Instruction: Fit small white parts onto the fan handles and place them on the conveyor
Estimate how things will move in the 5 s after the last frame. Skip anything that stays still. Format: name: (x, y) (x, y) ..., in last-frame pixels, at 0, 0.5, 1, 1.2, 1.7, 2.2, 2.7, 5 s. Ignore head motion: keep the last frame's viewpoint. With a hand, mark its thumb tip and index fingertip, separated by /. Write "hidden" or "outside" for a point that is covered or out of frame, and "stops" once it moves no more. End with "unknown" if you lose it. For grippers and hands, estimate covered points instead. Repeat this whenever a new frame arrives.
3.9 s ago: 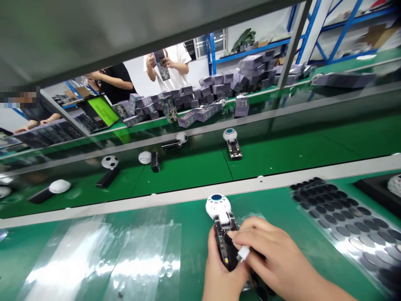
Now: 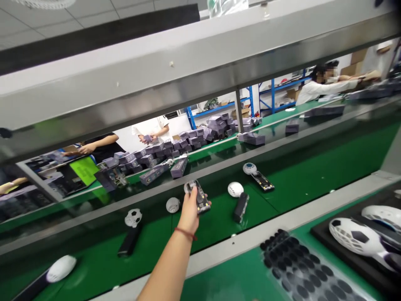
white and black handheld fan: (197, 196) outside outside outside outside outside outside (241, 198)
white and black handheld fan: (176, 205) (176, 205) (176, 205) (176, 205) (176, 205) (176, 205) (176, 205) (216, 261)
left hand: (195, 187)/(199, 189) outside outside outside outside outside outside (230, 270)/(207, 244)

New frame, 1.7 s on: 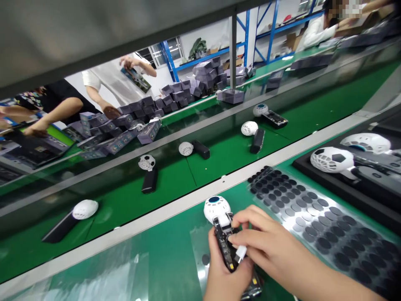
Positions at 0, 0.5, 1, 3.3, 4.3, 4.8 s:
white and black handheld fan: (224, 231) (220, 236) (217, 238) (237, 130) stops
white and black handheld fan: (194, 149) (194, 149) (194, 149) (212, 187) (235, 213) (235, 214)
white charging cable: (241, 253) (237, 245) (233, 238) hidden (250, 223) (244, 224)
left hand: (249, 253)/(224, 227) (229, 238)/(216, 222) (212, 234)/(221, 231) (224, 194)/(199, 181) (253, 242)/(226, 215) (253, 240)/(226, 214)
right hand: (249, 237)/(231, 247) (250, 251)/(220, 243) (236, 234)/(237, 247) unknown

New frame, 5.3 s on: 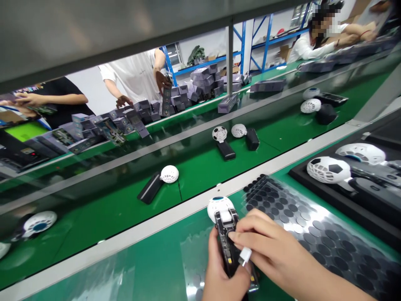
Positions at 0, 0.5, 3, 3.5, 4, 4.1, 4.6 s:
white and black handheld fan: (227, 232) (218, 237) (250, 130) stops
soccer-ball pattern handheld fan: (222, 142) (222, 142) (210, 221) (208, 221) (212, 220) stops
white charging cable: (245, 255) (247, 232) hidden hidden (236, 228) (224, 218) (219, 222)
left hand: (247, 257)/(220, 226) (220, 237)/(216, 226) (205, 213)/(216, 211) (203, 214)/(213, 214) (198, 211)/(225, 222) (200, 212)/(224, 220) (212, 217)/(218, 212)

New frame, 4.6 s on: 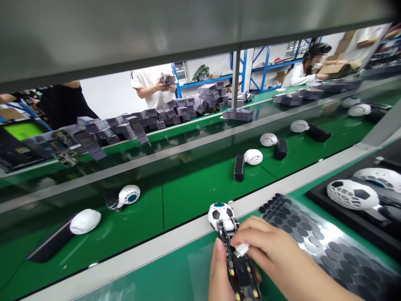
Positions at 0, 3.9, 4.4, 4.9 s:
soccer-ball pattern handheld fan: (231, 242) (306, 151) stops
white and black handheld fan: (247, 162) (235, 260) (245, 259) hidden
white charging cable: (242, 249) (289, 264) (265, 271) (264, 279)
left hand: (229, 240)/(234, 234) (216, 239)/(244, 241) (238, 247)/(248, 243) unknown
right hand: (248, 244)/(232, 252) (281, 267)/(282, 281) (262, 266)/(260, 284) (264, 269)/(258, 285)

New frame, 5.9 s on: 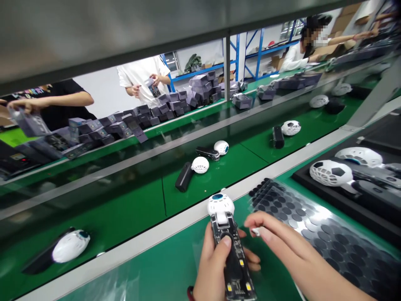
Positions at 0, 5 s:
white and black handheld fan: (226, 234) (247, 130)
left hand: (230, 233)/(228, 224) (316, 217)/(324, 204)

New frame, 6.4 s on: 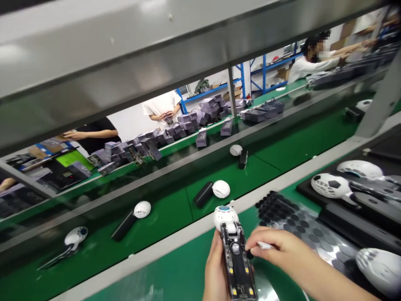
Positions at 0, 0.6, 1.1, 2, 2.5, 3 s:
white and black handheld fan: (232, 246) (242, 250) (242, 252) (234, 249) (235, 252) (237, 250)
white charging cable: (264, 246) (258, 252) (256, 255) (253, 266) (255, 246) (249, 253)
left hand: (219, 232)/(224, 220) (230, 235)/(234, 226) (231, 236)/(234, 227) (221, 235)/(236, 233) (232, 242)/(222, 224) (224, 237)/(224, 225)
right hand: (252, 250)/(248, 257) (256, 249)/(243, 253) (256, 252)/(242, 254) (249, 258)/(232, 249) (256, 235)/(261, 256) (250, 248)/(255, 265)

